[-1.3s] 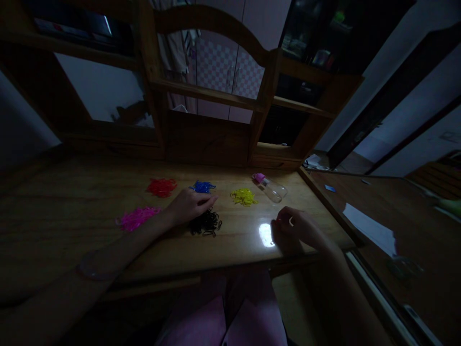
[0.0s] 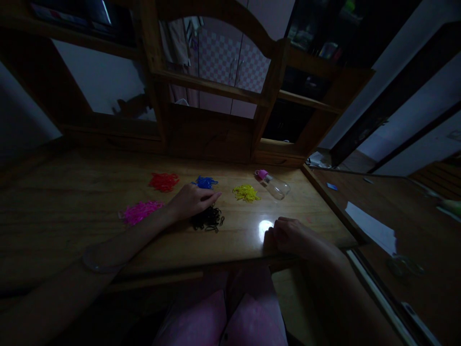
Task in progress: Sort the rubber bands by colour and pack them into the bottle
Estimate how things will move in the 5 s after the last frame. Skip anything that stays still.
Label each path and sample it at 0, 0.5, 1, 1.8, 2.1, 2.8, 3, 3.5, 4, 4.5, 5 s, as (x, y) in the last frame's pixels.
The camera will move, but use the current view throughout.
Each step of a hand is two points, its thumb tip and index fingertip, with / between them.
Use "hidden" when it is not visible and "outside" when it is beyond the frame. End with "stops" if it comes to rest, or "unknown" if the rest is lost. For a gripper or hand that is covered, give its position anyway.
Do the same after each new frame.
red rubber band: hidden (229, 182) (164, 169) hidden hidden hidden hidden hidden hidden hidden hidden
clear plastic bottle: (277, 186) (277, 186) (277, 186) (277, 186) (277, 186) (269, 173) (256, 175) (254, 186) (252, 191) (243, 195) (236, 191)
pink bottle cap: (261, 174) (261, 174) (261, 174) hidden hidden (251, 163) (236, 164) (232, 181) (229, 190) (219, 192) (216, 184)
left hand: (218, 196)/(210, 204) (222, 201)/(214, 208) (222, 203)/(217, 209) (186, 176)/(170, 162) (181, 173)/(173, 163) (216, 175)/(222, 163) (232, 180)/(236, 159) (228, 188)/(234, 174) (225, 197)/(233, 185) (223, 190)/(221, 189) (215, 173)/(211, 190)
right hand: (281, 239)/(278, 239) (236, 189)/(234, 186) (172, 175)/(169, 171) (246, 175)/(245, 174) (251, 172)/(250, 170) (262, 178)/(262, 170) (249, 182)/(245, 174) (251, 189)/(247, 192) (251, 194)/(247, 198) (241, 193)/(240, 202) (231, 194)/(227, 193)

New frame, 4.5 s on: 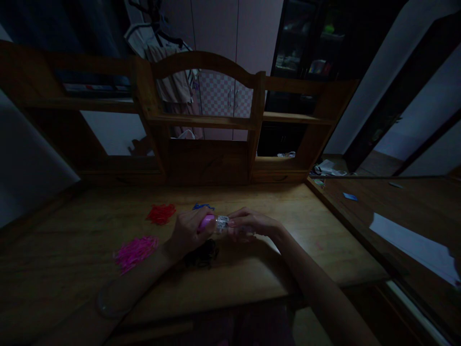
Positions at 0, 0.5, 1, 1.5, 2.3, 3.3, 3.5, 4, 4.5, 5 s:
clear plastic bottle: (232, 226) (226, 221) (239, 206) (238, 205) (239, 202) (238, 205) stops
pink bottle cap: (207, 224) (207, 214) (218, 198) (215, 205) (216, 202) (213, 207) (211, 209) (214, 208) (211, 209) (207, 207)
left hand: (212, 220)/(212, 219) (205, 203)/(203, 220) (218, 208)/(221, 194) (220, 213)/(217, 198) (219, 211)/(217, 190) (218, 213)/(218, 199) (214, 210)/(214, 204) (219, 214)/(221, 201) (219, 215)/(217, 203) (217, 212)/(214, 202)
right hand: (229, 224)/(231, 233) (219, 226)/(219, 222) (235, 210)/(233, 199) (240, 203)/(240, 202) (241, 199)/(240, 194) (241, 200)/(238, 195) (240, 202)/(237, 197) (242, 200)/(239, 196) (241, 201)/(238, 200) (243, 197)/(239, 201)

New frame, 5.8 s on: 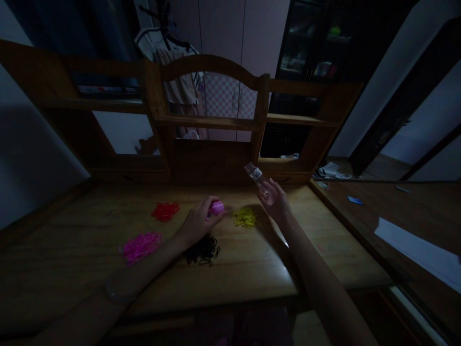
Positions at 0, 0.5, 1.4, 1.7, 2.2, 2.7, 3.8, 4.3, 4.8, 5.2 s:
clear plastic bottle: (261, 184) (269, 185) (282, 208) (280, 219) (270, 216) (265, 214) (263, 212) stops
pink bottle cap: (217, 208) (233, 199) (236, 196) stops
left hand: (224, 212)/(220, 203) (235, 205)/(236, 199) (246, 226)/(244, 203) (245, 228)/(243, 205) (242, 223)/(244, 207) (241, 218)/(245, 214) (242, 212)/(244, 210) (241, 211)/(244, 211) (244, 212)/(246, 206) (239, 203)/(237, 197)
right hand: (270, 181)/(267, 182) (270, 183)/(269, 183) (287, 209)/(279, 206) (289, 220)/(281, 219) (276, 217)/(270, 217) (269, 217)/(263, 216) (267, 212)/(261, 212) (267, 210)/(261, 209) (266, 211)/(260, 210) (269, 208)/(263, 208)

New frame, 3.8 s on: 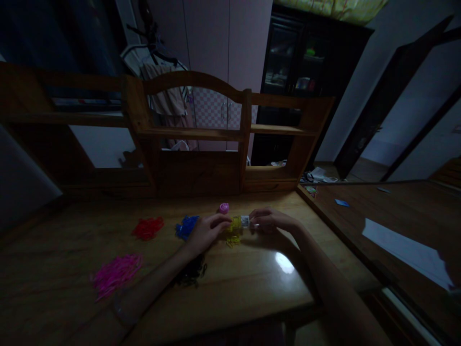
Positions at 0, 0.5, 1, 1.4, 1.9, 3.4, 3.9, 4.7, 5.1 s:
bunch of yellow rubber bands: (235, 228) (234, 226) (235, 228) (236, 226) (238, 225) (234, 228) (236, 225) (243, 220) (247, 217)
left hand: (229, 224)/(232, 221) (228, 223)/(231, 223) (232, 224)/(233, 218) (226, 215)/(224, 209) (229, 223)/(229, 220) (230, 232)/(232, 224) (229, 224)/(228, 222) (229, 220)/(228, 219) (225, 213)/(227, 212)
right hand: (255, 222)/(250, 223) (255, 220)/(249, 219) (254, 222)/(248, 220) (256, 219)/(251, 218) (255, 220)/(250, 219) (255, 220)/(251, 214) (250, 219)/(247, 215) (251, 216)/(246, 213) (252, 213)/(248, 211)

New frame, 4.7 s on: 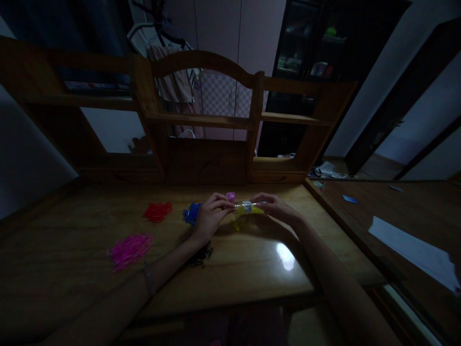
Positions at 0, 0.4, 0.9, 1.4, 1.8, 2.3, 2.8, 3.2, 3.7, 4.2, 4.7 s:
clear plastic bottle: (252, 207) (254, 204) (256, 202) (262, 205) (261, 217) (255, 215) (253, 212) (253, 209) (251, 209) (251, 207) (265, 191)
bunch of yellow rubber bands: (249, 210) (254, 207) (258, 206) (265, 207) (266, 217) (255, 217) (254, 214) (254, 211) (252, 212) (251, 209) (268, 200)
left hand: (236, 209)/(234, 207) (231, 201)/(233, 200) (232, 202)/(230, 197) (239, 222)/(242, 214) (236, 222)/(233, 207) (233, 221)/(234, 215) (236, 214)/(232, 210) (235, 209)/(233, 201) (233, 207)/(236, 197) (226, 206)/(222, 191) (226, 204)/(233, 200)
right hand: (257, 206)/(252, 203) (259, 203)/(255, 201) (263, 198)/(259, 199) (268, 198)/(264, 200) (267, 210)/(263, 210) (260, 209)/(258, 211) (255, 206)/(253, 210) (258, 201)/(254, 206) (257, 212)/(249, 207) (259, 214)/(250, 205) (270, 197)/(263, 187)

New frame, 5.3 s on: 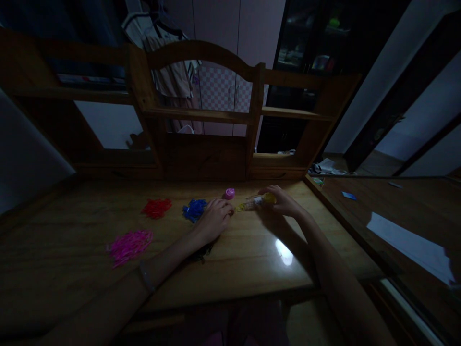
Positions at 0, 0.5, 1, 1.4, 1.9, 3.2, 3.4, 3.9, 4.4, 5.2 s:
clear plastic bottle: (260, 202) (254, 204) (258, 197) (260, 192) (254, 195) (254, 201) (253, 202) (253, 202) (250, 203) (247, 198)
bunch of yellow rubber bands: (268, 200) (261, 203) (265, 198) hidden hidden (263, 197) (262, 199) (262, 199) (257, 203) hidden
left hand: (229, 214)/(236, 214) (229, 216)/(241, 210) (223, 205)/(234, 203) (230, 214)/(239, 213) (229, 214)/(238, 209) (230, 216)/(242, 212) (227, 215)/(238, 211) (226, 210)/(240, 207) (228, 202)/(234, 202) (235, 212)/(241, 205)
right hand: (267, 205)/(260, 195) (263, 209)/(251, 199) (260, 203)/(256, 193) (263, 195)/(257, 186) (262, 198)/(250, 190) (262, 203)/(255, 194) (259, 204)/(254, 196) (259, 205)/(253, 197) (255, 210)/(248, 199) (257, 201)/(247, 191)

